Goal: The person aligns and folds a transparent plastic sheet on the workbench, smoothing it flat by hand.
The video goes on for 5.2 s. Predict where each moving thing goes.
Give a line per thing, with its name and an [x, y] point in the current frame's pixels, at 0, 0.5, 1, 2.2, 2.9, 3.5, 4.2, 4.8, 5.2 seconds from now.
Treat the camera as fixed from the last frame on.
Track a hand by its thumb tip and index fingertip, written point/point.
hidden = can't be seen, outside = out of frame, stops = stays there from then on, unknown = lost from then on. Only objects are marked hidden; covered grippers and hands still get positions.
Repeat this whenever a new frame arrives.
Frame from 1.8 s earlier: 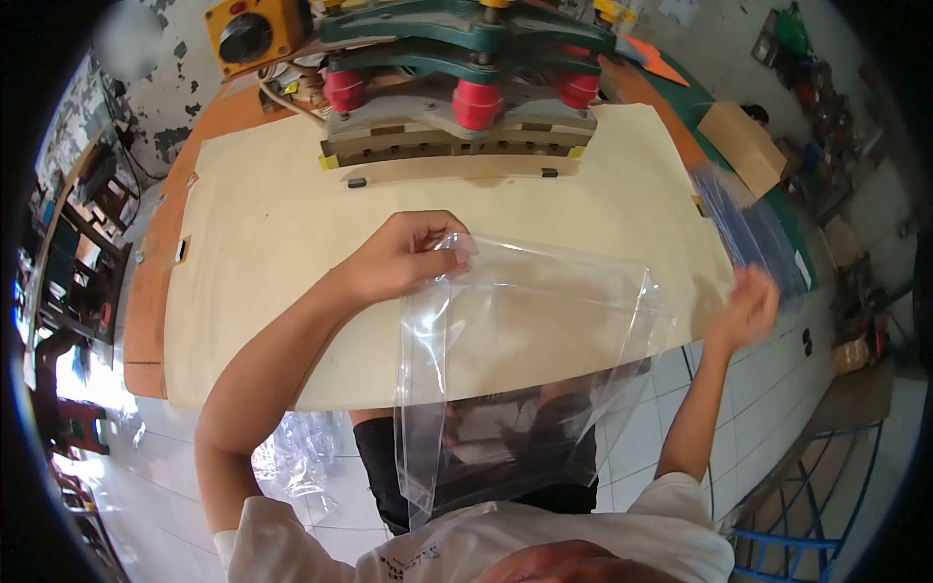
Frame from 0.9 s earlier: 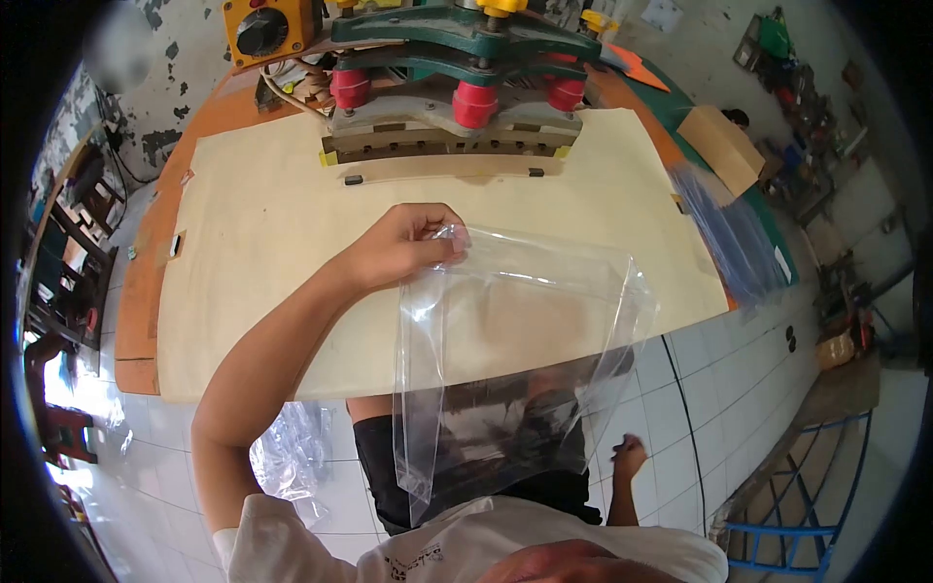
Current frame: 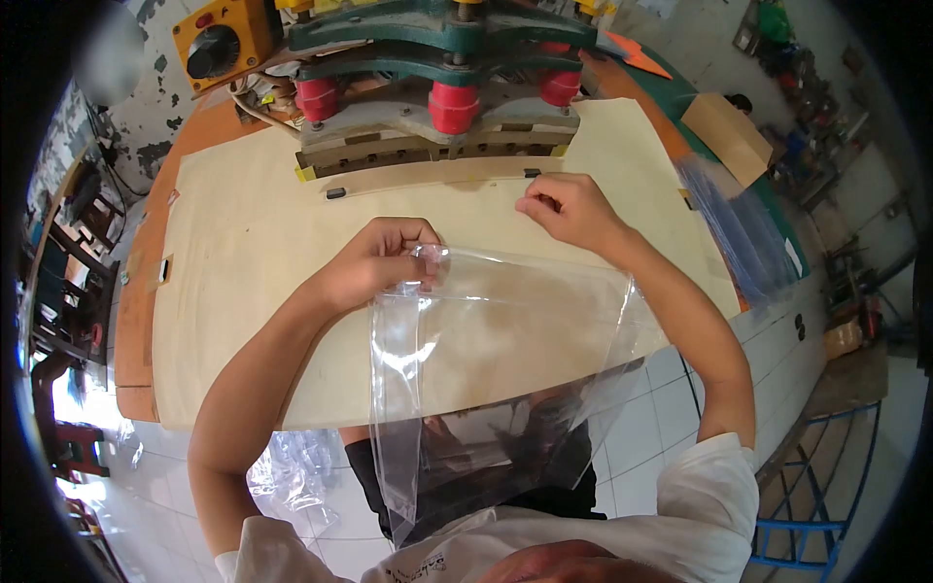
transparent plastic sheet: [496, 376] [494, 363] stops
left hand: [427, 273]/[436, 266] [435, 270]/[439, 263] [440, 270]/[440, 264] [443, 268]/[442, 263] stops
right hand: [527, 208]/[530, 200] [533, 188]/[530, 158] [536, 185]/[529, 162] [527, 185]/[515, 164] [537, 181]/[530, 159] [530, 187]/[528, 174] [530, 185]/[525, 157] [525, 191]/[518, 176] [522, 200]/[540, 194]

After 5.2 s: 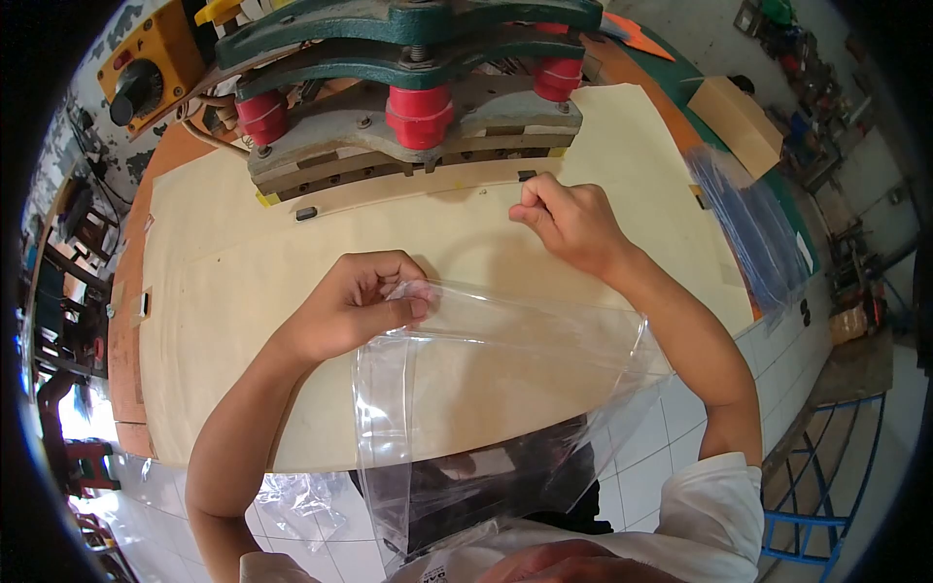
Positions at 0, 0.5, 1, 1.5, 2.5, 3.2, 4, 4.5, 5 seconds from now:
right hand: [516, 213]/[536, 206] [557, 185]/[546, 204] [528, 215]/[528, 176] [527, 214]/[527, 164] [525, 216]/[520, 162] [522, 215]/[519, 159] [525, 217]/[519, 162] [520, 216]/[517, 180] [518, 215]/[520, 168]

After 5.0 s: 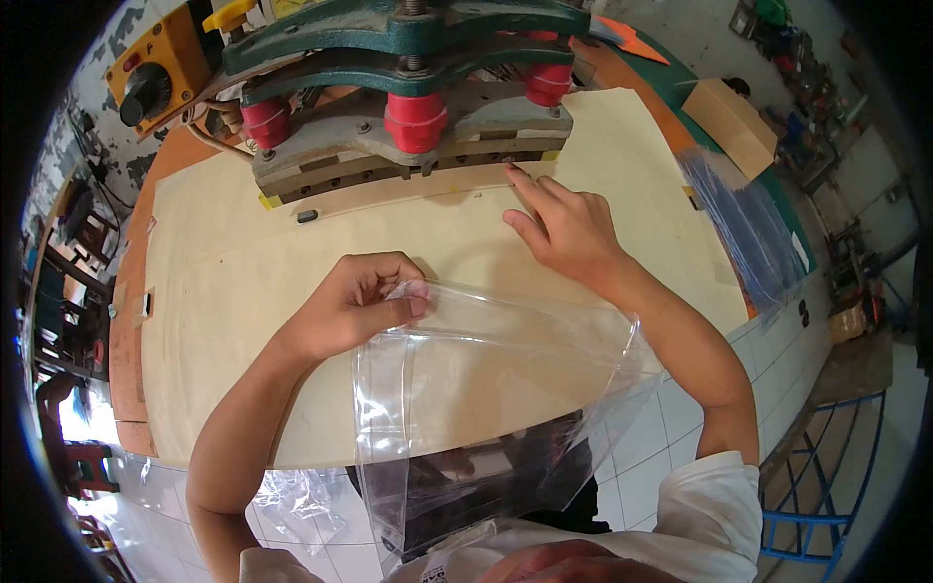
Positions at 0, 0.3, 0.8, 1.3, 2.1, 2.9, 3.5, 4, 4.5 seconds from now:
transparent plastic sheet: [487, 409] [486, 409] [490, 415] [496, 405] [511, 379] [513, 386] [517, 390] [484, 380] [485, 365]
right hand: [512, 216]/[514, 171] [514, 216]/[513, 167] [518, 215]/[525, 199] [635, 200]/[554, 272] [637, 247]/[622, 260] [639, 244]/[616, 254] [663, 254]/[638, 262] [598, 225]/[602, 245] [542, 229]/[554, 213]

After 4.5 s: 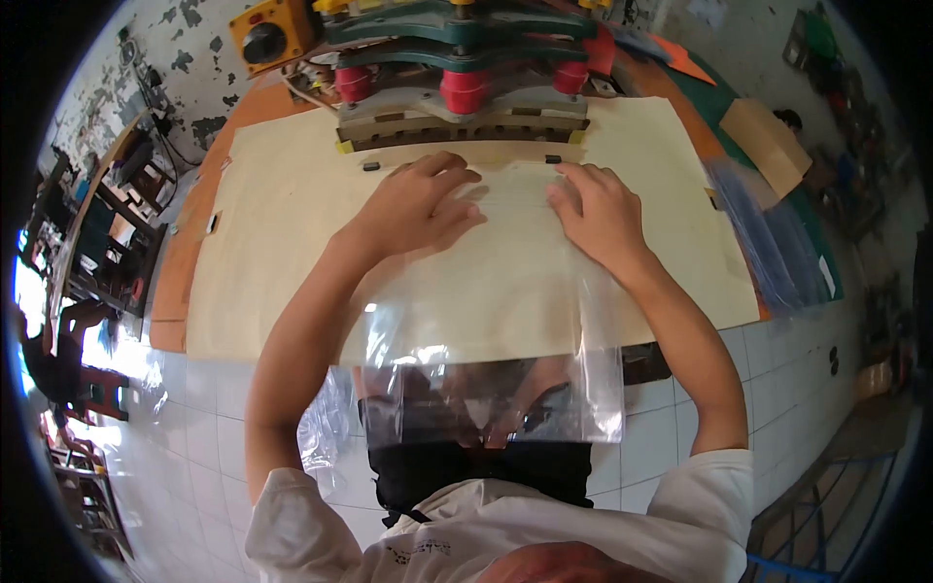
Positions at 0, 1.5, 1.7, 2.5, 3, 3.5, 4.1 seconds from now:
transparent plastic sheet: [499, 299] [496, 321] [498, 321] [518, 302] [514, 298] [496, 307] [517, 308]
left hand: [467, 216]/[471, 180] outside outside [486, 248]/[459, 195] [493, 240]/[489, 187] [467, 227]/[471, 206] [456, 213]/[459, 189]
right hand: [559, 192]/[572, 183] [534, 234]/[523, 194] [538, 232]/[523, 194] [546, 238]/[555, 187] [558, 212]/[558, 182] [558, 219]/[571, 197] [574, 213]/[581, 187]

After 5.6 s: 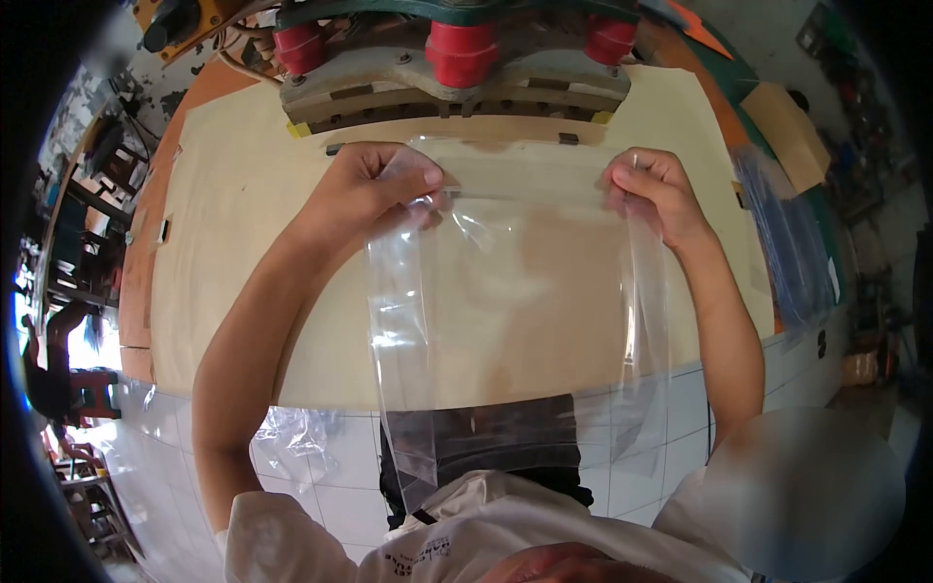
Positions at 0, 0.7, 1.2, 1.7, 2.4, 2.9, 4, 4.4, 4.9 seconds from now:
transparent plastic sheet: [525, 306] [529, 297] [530, 297] [531, 296] [541, 300] [545, 302] [546, 304] [545, 311] [541, 313]
left hand: [441, 177]/[445, 186] [429, 158]/[434, 170] [427, 158]/[433, 166] [430, 156]/[433, 166] [431, 166]/[440, 165] [435, 166]/[445, 166] [435, 161]/[447, 156] [433, 166]/[436, 171] [447, 183]/[447, 186]
right hand: [617, 170]/[607, 178] [619, 148]/[614, 159] unknown

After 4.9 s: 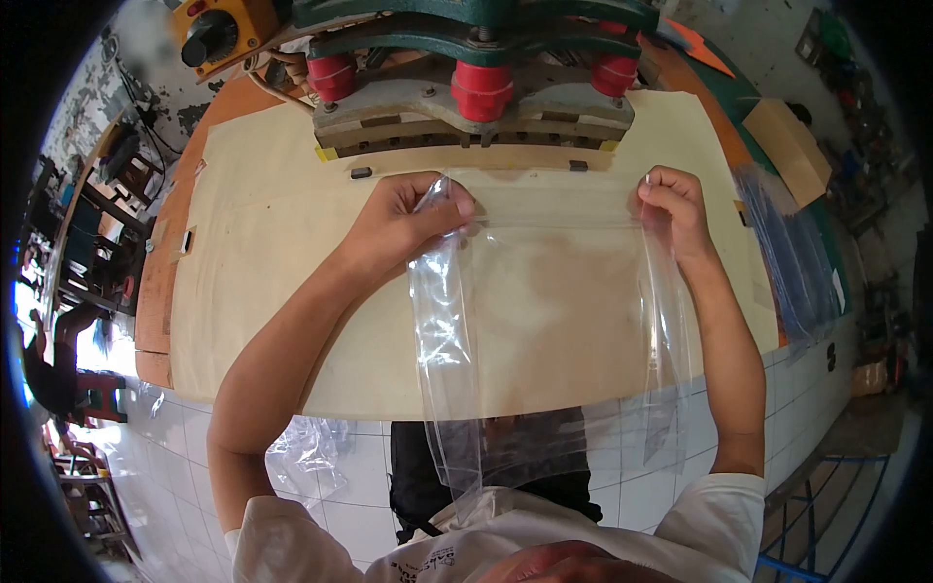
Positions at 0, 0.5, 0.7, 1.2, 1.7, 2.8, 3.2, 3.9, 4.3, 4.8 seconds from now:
left hand: [468, 209]/[468, 211] [473, 221]/[472, 213] [473, 219]/[472, 215] [470, 201]/[472, 212] [471, 200]/[475, 213] [461, 190]/[468, 200] stops

